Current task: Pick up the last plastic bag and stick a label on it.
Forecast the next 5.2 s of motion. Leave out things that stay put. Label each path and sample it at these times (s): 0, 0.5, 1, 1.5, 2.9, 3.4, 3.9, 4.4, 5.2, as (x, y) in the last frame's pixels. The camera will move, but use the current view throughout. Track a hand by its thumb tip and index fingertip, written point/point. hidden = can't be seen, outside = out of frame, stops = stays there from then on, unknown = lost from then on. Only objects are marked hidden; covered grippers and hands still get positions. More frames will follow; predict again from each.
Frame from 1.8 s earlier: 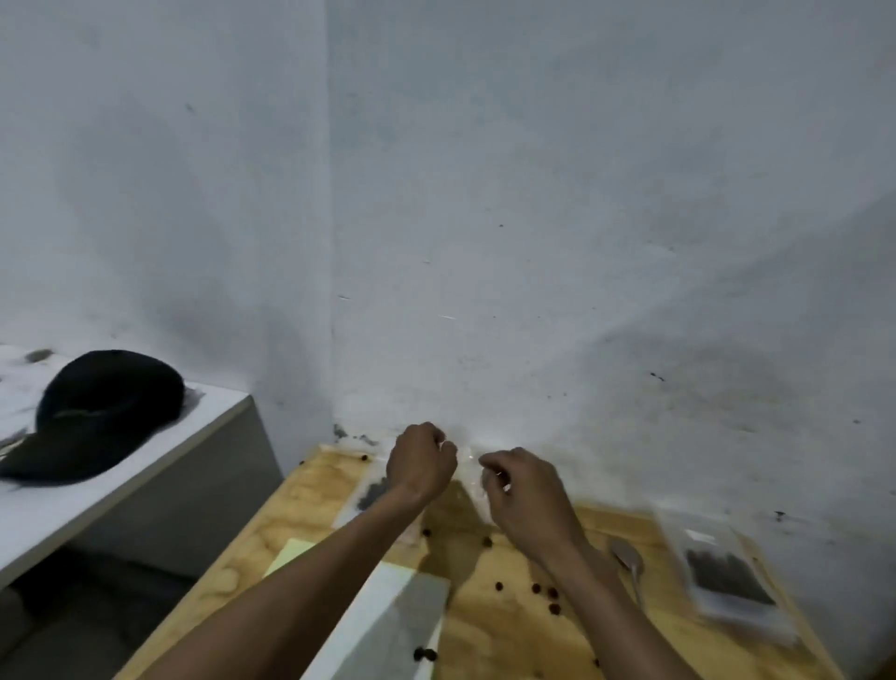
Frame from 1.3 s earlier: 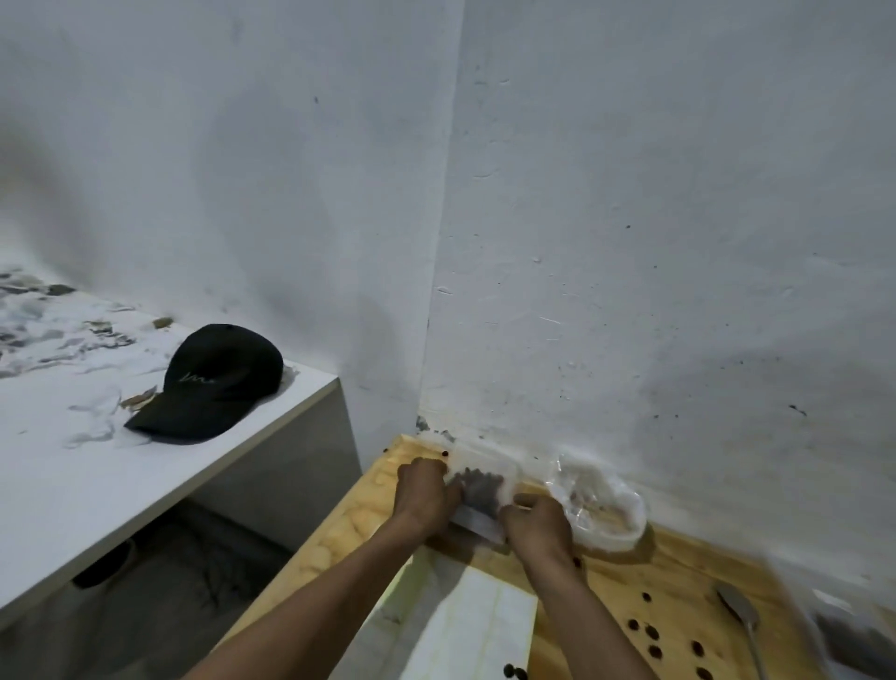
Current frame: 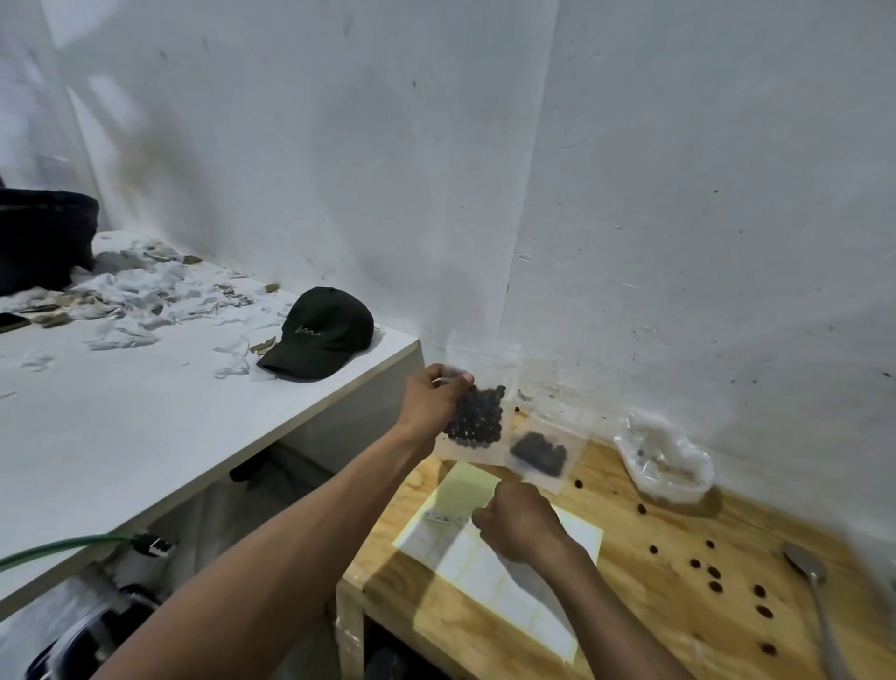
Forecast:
clear zip bag of black granules: (476, 408) (498, 437) (550, 453) (562, 459) (891, 529) outside outside stops
clear zip bag of black granules: (540, 449) (540, 449) (540, 449) (540, 449) (540, 449) (540, 449) (540, 449) (547, 454) (491, 409)
small white sticker label: (451, 519) (519, 422) (568, 407) (578, 406) outside outside outside outside outside
left hand: (469, 375)/(469, 382) (491, 385)/(496, 390) (558, 393)/(569, 406) (574, 401)/(577, 412) (875, 549)/(820, 492) outside (801, 451)/(789, 437) (535, 429)/(517, 424) (475, 367)/(480, 375)
right hand: (480, 513)/(493, 530) (527, 421)/(533, 416) (573, 402)/(575, 407) (583, 408)/(590, 414) outside outside (870, 494)/(879, 486) (556, 446)/(562, 454) (493, 472)/(491, 474)

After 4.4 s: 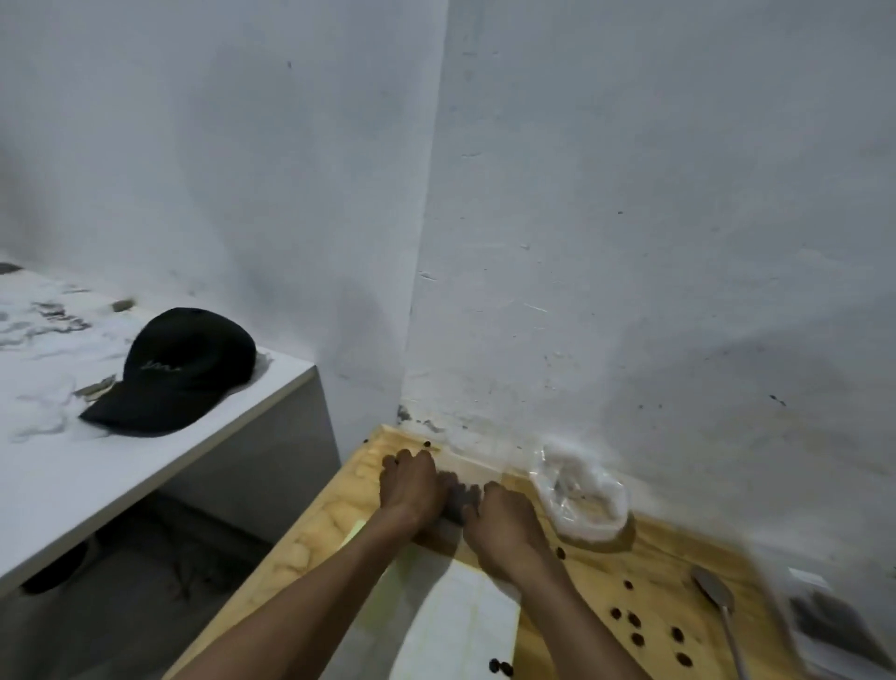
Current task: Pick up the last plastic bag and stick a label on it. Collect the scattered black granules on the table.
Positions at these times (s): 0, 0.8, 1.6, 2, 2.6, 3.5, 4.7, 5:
clear zip bag of black granules: (459, 499) (390, 461) (342, 490) (397, 512) (443, 514) (494, 515) (816, 608) (812, 607)
small white sticker label: hidden hidden (314, 592) (404, 468) (453, 459) (496, 457) (811, 567) (815, 574)
left hand: (445, 471)/(426, 465) (370, 412)/(376, 420) (319, 432)/(329, 442) (384, 441)/(393, 453) (452, 457)/(450, 460) (488, 464)/(483, 460) (836, 626)/(804, 611) (813, 592)/(766, 543)
right hand: (467, 494)/(474, 500) (393, 544)/(392, 544) (337, 584)/(339, 618) (414, 471)/(420, 459) (454, 457)/(471, 457) (501, 523)/(502, 511) (879, 624)/(881, 632) (862, 599)/(877, 584)

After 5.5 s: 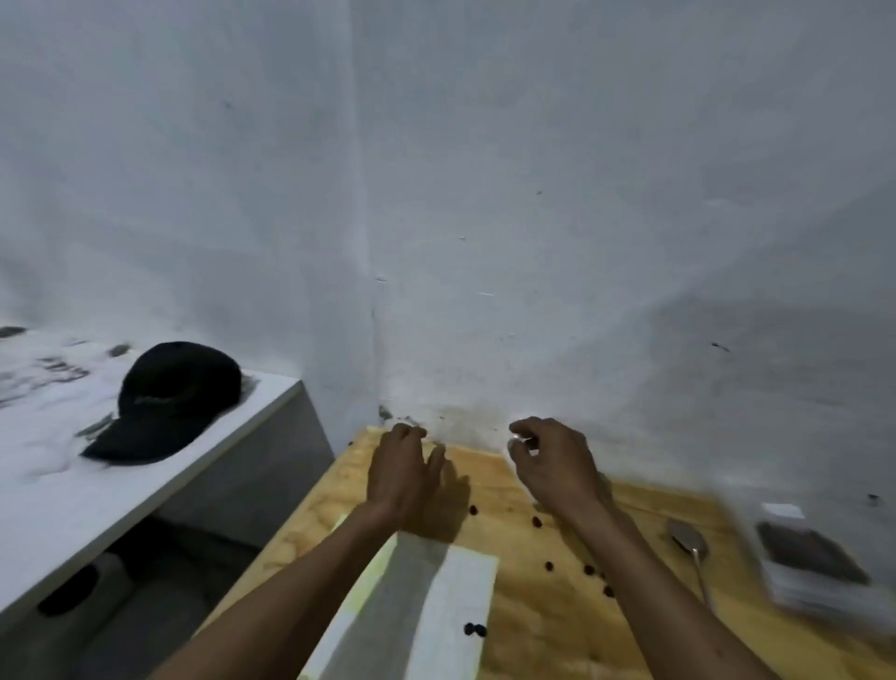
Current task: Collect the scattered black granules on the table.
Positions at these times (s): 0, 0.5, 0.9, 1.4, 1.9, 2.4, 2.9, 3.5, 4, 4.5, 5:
handful of loose black granules: (585, 566) (585, 566) (585, 566) (585, 566) (585, 566) (585, 566) (585, 566) (585, 566) (585, 566) (565, 533) (574, 531)
left hand: (442, 444)/(426, 433) (411, 473)/(377, 449) (410, 473)/(378, 448) (408, 474)/(375, 448) (408, 473)/(377, 453) (475, 501)/(457, 464) (477, 511)/(460, 474) (479, 512)/(461, 480) (479, 513)/(462, 479) (503, 510)/(479, 472) (502, 509)/(478, 472)
right hand: (514, 438)/(511, 425) (416, 442)/(415, 430) (416, 439)/(412, 444) (454, 454)/(455, 467) (464, 504)/(475, 520) (452, 613)/(462, 601) (501, 577)/(485, 603) (479, 567)/(486, 598) (452, 650)/(456, 646) (534, 504)/(532, 515) (559, 502)/(555, 510)

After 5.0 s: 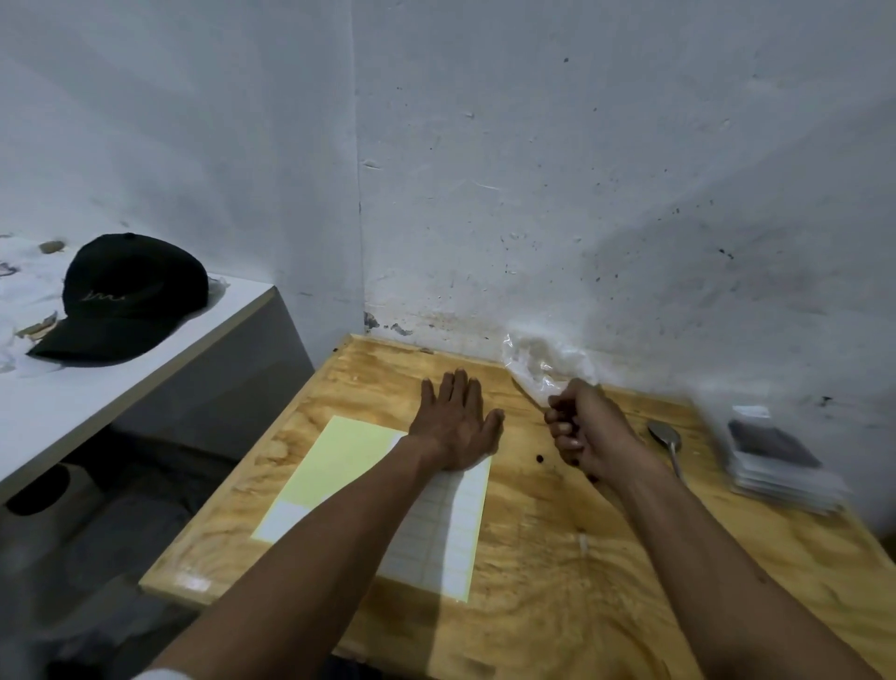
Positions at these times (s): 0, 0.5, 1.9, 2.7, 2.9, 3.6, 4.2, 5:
handful of loose black granules: (571, 428) (574, 467) (630, 474) (636, 493) (647, 484) (688, 472) (667, 475) (678, 497)
left hand: (497, 411)/(471, 378) (498, 412)/(472, 378) (541, 427)/(494, 386) (540, 426)/(493, 386) (540, 427)/(494, 385) (533, 428)/(513, 427) (611, 485)/(587, 424) (611, 483)/(587, 425)
right hand: (557, 401)/(554, 409) (529, 458)/(534, 459) (586, 459)/(587, 469) (586, 475)/(591, 478) (629, 445)/(621, 452) (672, 440)/(667, 443) (624, 454)/(628, 468) (635, 470)/(643, 487)

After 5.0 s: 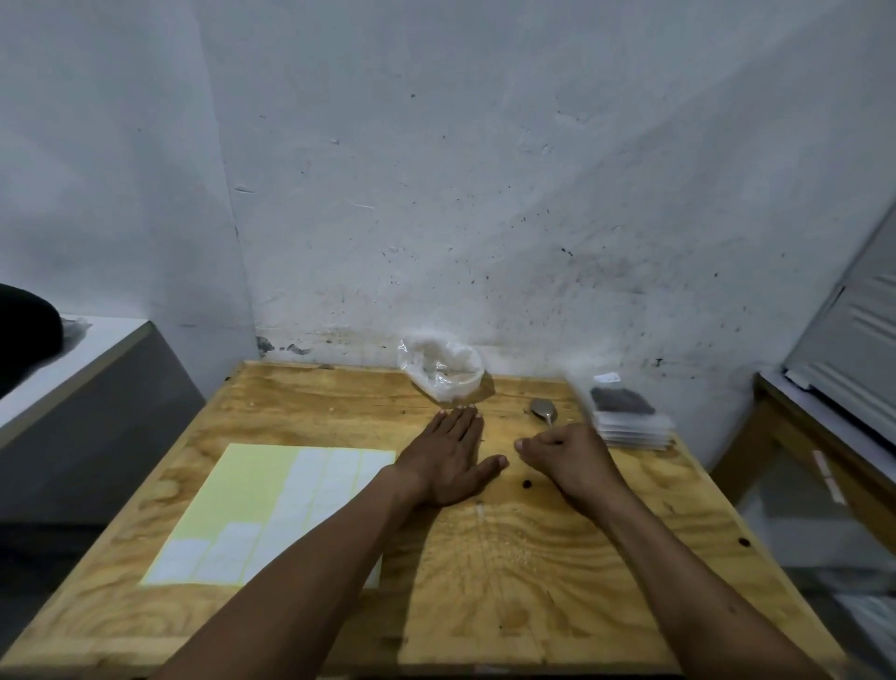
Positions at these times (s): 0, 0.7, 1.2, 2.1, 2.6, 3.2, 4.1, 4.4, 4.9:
handful of loose black granules: (552, 456) (563, 484) (630, 476) (735, 520) (714, 551) (824, 568) (749, 513) (710, 486) (609, 414)
left hand: (501, 457)/(480, 411) (501, 458)/(480, 412) (541, 452)/(515, 410) (650, 526)/(631, 460) (640, 522)/(628, 468) (698, 549)/(669, 481) (695, 548)/(669, 485) (682, 555)/(662, 498) (550, 465)/(554, 448)
right hand: (516, 440)/(523, 453) (519, 480)/(524, 481) (592, 456)/(593, 459) (681, 495)/(682, 500) (654, 551)/(662, 549) (761, 530)/(763, 536) (728, 483)/(721, 479) (682, 447)/(704, 461) (586, 390)/(603, 394)

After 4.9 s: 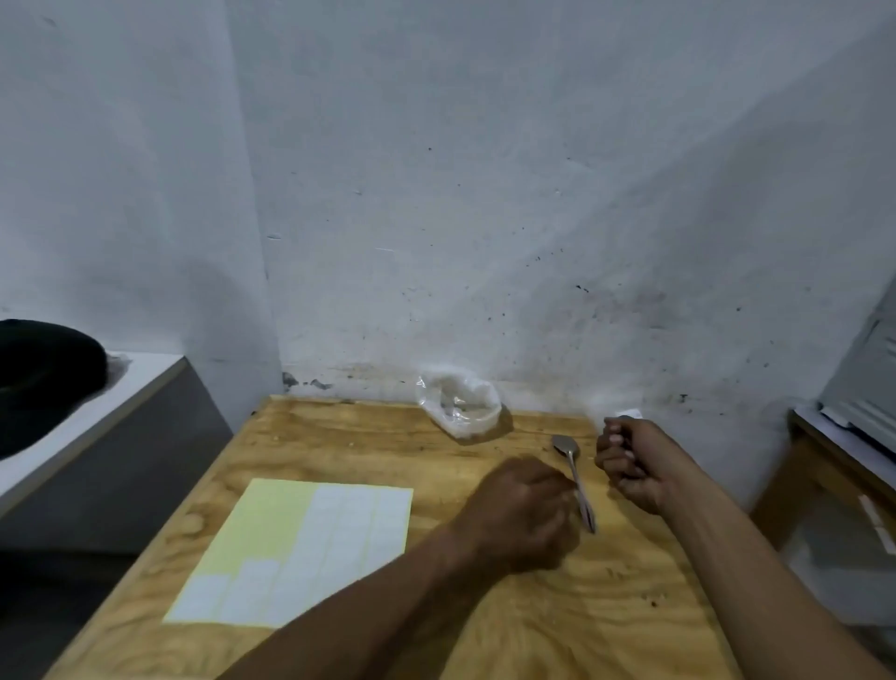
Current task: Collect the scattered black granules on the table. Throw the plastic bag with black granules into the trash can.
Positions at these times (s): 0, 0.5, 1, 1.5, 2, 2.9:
crumpled open clear plastic bag: (461, 402) (453, 376) (404, 330) (587, 377) outside outside
handful of loose black granules: (627, 453) (546, 452) (517, 437) (692, 487) outside outside
left hand: (566, 506)/(571, 488) (438, 401)/(429, 387) (389, 368)/(378, 351) (562, 417)/(554, 391) outside outside
right hand: (603, 427)/(620, 433) (528, 432)/(527, 442) (499, 414)/(498, 430) (632, 475)/(662, 487) outside outside

